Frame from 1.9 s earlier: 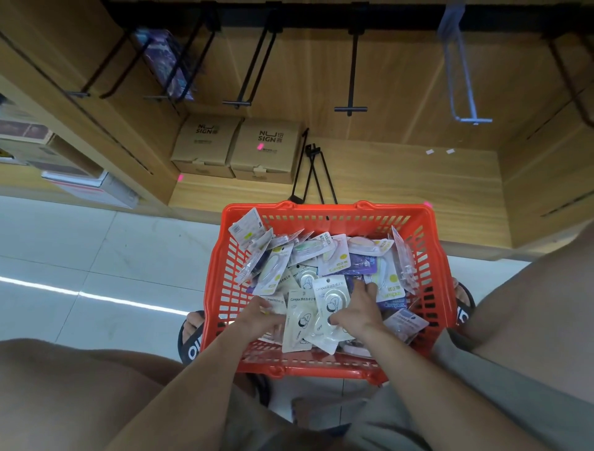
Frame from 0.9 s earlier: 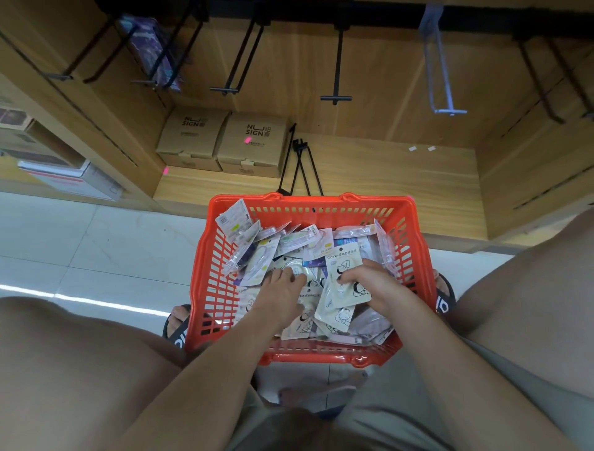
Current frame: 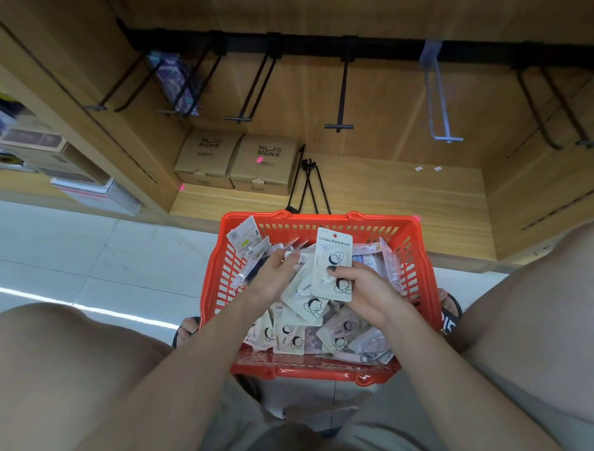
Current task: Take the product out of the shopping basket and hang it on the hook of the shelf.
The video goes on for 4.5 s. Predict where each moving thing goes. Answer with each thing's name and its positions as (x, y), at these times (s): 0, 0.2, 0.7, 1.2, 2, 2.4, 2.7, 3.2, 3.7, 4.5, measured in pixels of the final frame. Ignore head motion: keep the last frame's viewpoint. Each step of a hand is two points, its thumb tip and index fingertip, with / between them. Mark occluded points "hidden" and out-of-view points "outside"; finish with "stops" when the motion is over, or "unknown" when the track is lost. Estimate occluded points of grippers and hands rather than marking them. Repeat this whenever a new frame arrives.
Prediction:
cream cartoon correction tape pack: (332, 264) (328, 256) (291, 230) (209, 169) (209, 103) (219, 86) (195, 71) (195, 71) (195, 71) hidden
cream cartoon correction tape pack: (307, 293) (305, 286) (250, 258) (151, 174) (153, 156) (156, 145) (150, 148) (170, 155) (188, 147) (226, 91)
cream cartoon correction tape pack: (295, 302) (291, 297) (231, 265) (145, 208) (138, 187) (143, 184) (134, 188) (133, 190) (132, 179) (139, 157)
left hand: (296, 249)/(285, 248) (321, 269)/(296, 245) (266, 255)/(251, 229) (165, 167)/(143, 165) (168, 152)/(144, 150) (169, 138)/(150, 140) (162, 139)/(144, 146) (166, 157)/(147, 166) (151, 155)/(134, 157) (162, 136)/(146, 131)
right hand: (329, 276)/(320, 266) (322, 264)/(312, 254) (293, 241)/(287, 224) (222, 189)/(216, 166) (210, 115)/(217, 121) (213, 102)/(230, 121) (193, 133)/(187, 151) (187, 151)/(185, 156) (200, 150)/(200, 144) (222, 92)/(241, 111)

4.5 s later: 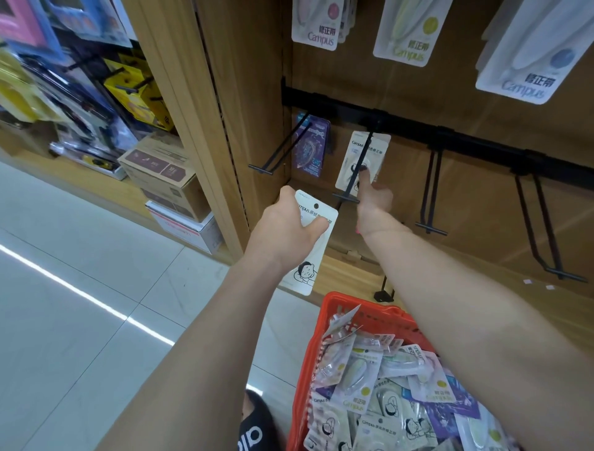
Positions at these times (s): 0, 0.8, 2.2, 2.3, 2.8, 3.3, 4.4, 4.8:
cream cartoon correction tape pack: (307, 243) (304, 247) (363, 162) stops
left hand: (321, 216)/(301, 204) (313, 212)/(299, 205) (218, 145)/(182, 128) (219, 144)/(182, 127) (263, 212)/(245, 203) (359, 399)/(346, 366) (353, 373)/(356, 365) (354, 378)/(340, 352)
right hand: (362, 166)/(366, 185) (314, 247)/(312, 234) (365, 169)/(369, 182) (362, 170)/(370, 185) (400, 271)/(404, 264) (411, 402)/(409, 382) (397, 374)/(403, 338) (384, 341)/(383, 337)

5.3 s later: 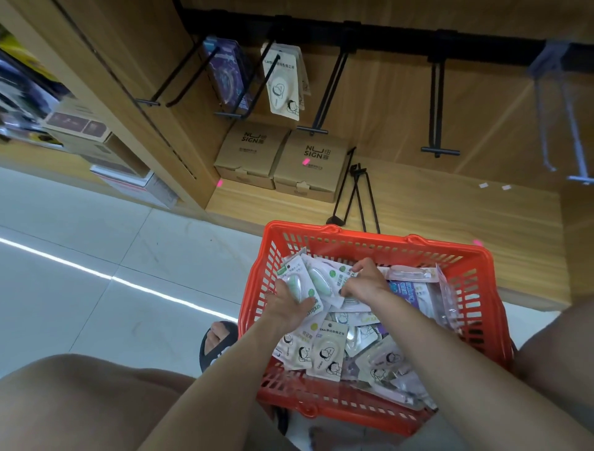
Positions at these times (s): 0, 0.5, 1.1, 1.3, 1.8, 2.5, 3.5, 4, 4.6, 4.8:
green Campus correction tape pack: (299, 284) (304, 287) (300, 281) (300, 282) (299, 295) (295, 304) (318, 230) (326, 139) (313, 65) (313, 56)
green Campus correction tape pack: (324, 280) (333, 276) (326, 280) (328, 281) (330, 287) (336, 303) (415, 318) hidden hidden hidden
green Campus correction tape pack: hidden hidden hidden hidden hidden (320, 280) (362, 243) (377, 163) (366, 85) (373, 101)
yellow Campus correction tape pack: hidden hidden (310, 296) (311, 298) (308, 306) hidden (320, 263) (344, 194) (331, 134) (333, 127)
left hand: (310, 298)/(284, 284) (305, 295)/(291, 291) (300, 289)/(288, 292) (299, 293)/(289, 295) (304, 305)/(294, 296) (301, 317)/(299, 307) (325, 261)/(326, 247) (342, 185)/(344, 151) (337, 117)/(333, 66) (335, 112)/(333, 56)
right hand: (341, 293)/(350, 274) (332, 278)/(345, 257) (329, 283)/(337, 269) (330, 287)/(340, 263) (331, 295)/(341, 284) (336, 307)/(349, 301) (386, 296)/(383, 294) (385, 239)/(380, 213) (396, 156)/(396, 129) (506, 65)/(518, 12)

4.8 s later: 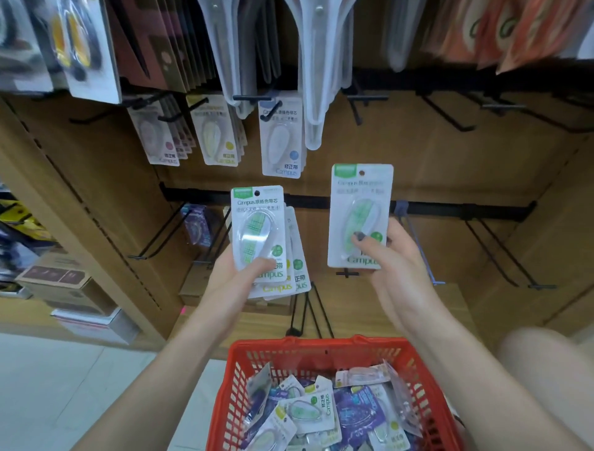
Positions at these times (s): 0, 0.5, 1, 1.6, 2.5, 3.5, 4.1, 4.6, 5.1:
green Campus correction tape pack: (259, 234) (273, 234) (272, 225) (270, 224) (262, 223) (270, 223) (274, 224) (295, 231) (365, 169)
green Campus correction tape pack: (360, 216) (356, 165) (349, 128) (343, 114) (343, 114) hidden hidden hidden hidden
green Campus correction tape pack: (296, 254) (314, 243) (305, 227) (307, 236) (355, 168) (346, 137) (341, 115) stops
yellow Campus correction tape pack: (275, 271) (283, 266) (285, 258) (290, 257) (281, 255) (286, 254) (281, 267) (266, 255) (185, 176)
left hand: (275, 264)/(271, 231) (288, 259)/(286, 230) (286, 253)/(282, 224) (286, 251)/(286, 223) (278, 252)/(274, 222) (289, 248)/(284, 219) (292, 249)/(285, 218) (285, 252)/(275, 233) (182, 170)/(180, 170)
right hand: (353, 238)/(352, 216) (347, 184)/(347, 176) (341, 140)/(356, 150) (307, 249)/(298, 242) (372, 178)/(361, 171) (360, 135)/(361, 143) (299, 205)/(305, 220) (295, 231)/(304, 231) (368, 173)/(375, 164)

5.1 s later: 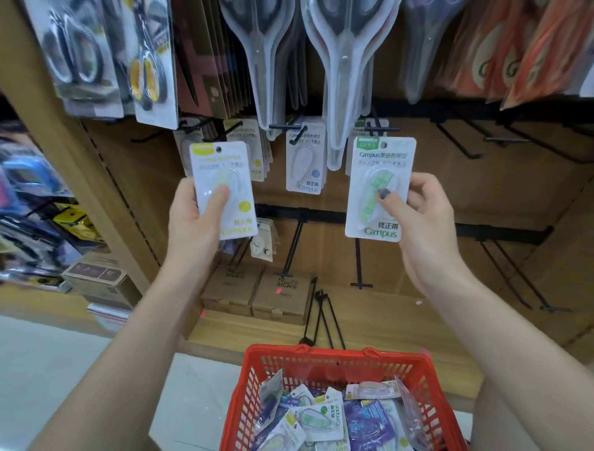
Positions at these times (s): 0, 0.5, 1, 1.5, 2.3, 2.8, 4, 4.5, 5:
green Campus correction tape pack: (381, 189) (375, 191) (370, 167) (368, 151) (366, 167) stops
yellow Campus correction tape pack: (224, 190) (209, 179) (226, 168) (241, 154) (246, 162) stops
green Campus correction tape pack: (317, 421) (317, 421) (317, 421) (317, 421) (317, 421) (317, 421) (327, 398) (320, 418) (323, 416)
yellow Campus correction tape pack: (283, 436) (283, 436) (283, 436) (283, 436) (283, 436) (290, 434) (286, 388) (296, 406) (293, 385)
yellow Campus correction tape pack: hidden hidden hidden hidden hidden hidden (325, 426) (325, 426) (329, 412)
left hand: (222, 184)/(219, 185) (204, 169)/(203, 171) (224, 165)/(220, 163) (238, 154)/(218, 153) (295, 400)/(294, 388) outside/(265, 428) (271, 415)/(275, 373) (297, 441)/(286, 400) (302, 399)/(296, 391)
right hand: (382, 192)/(389, 185) (380, 187)/(385, 182) (372, 165)/(373, 166) (371, 156)/(374, 162) (342, 378)/(346, 372) (328, 425)/(338, 392) (345, 408)/(345, 391) (323, 404)/(333, 413) (325, 411)/(341, 399)

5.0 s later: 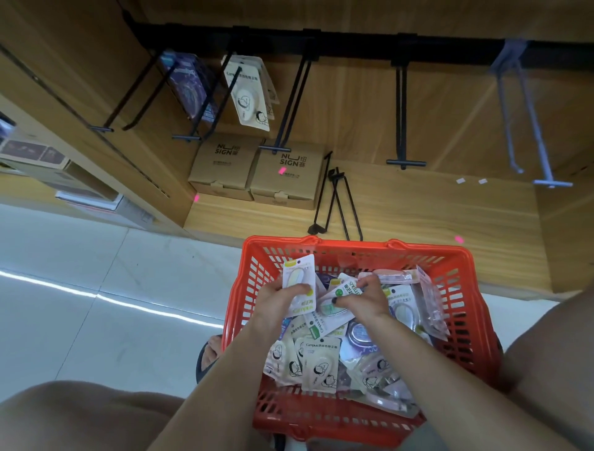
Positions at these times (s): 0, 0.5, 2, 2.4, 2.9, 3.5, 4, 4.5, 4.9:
green Campus correction tape pack: (333, 307) (348, 316) (341, 301) (354, 301) (355, 298) (348, 271) (359, 192) (381, 120) outside
yellow Campus correction tape pack: (299, 285) (310, 340) (307, 284) (314, 289) (312, 284) (306, 293) (297, 230) (280, 78) (270, 53)
yellow Campus correction tape pack: (340, 306) (344, 293) (338, 320) (350, 323) (351, 324) (341, 339) (334, 311) (260, 115) (266, 97)
left hand: (310, 292)/(304, 283) (322, 350)/(314, 339) (309, 292)/(296, 288) (316, 302)/(300, 289) (319, 293)/(304, 280) (328, 287)/(317, 252) (338, 258)/(320, 170) (324, 124)/(283, 49) (306, 104)/(267, 38)
right hand: (335, 300)/(354, 288) (346, 309)/(365, 291) (346, 297)/(344, 292) (358, 299)/(361, 294) (364, 296)/(362, 293) (365, 274)/(349, 265) (388, 184)/(385, 177) (380, 158)/(388, 134) outside

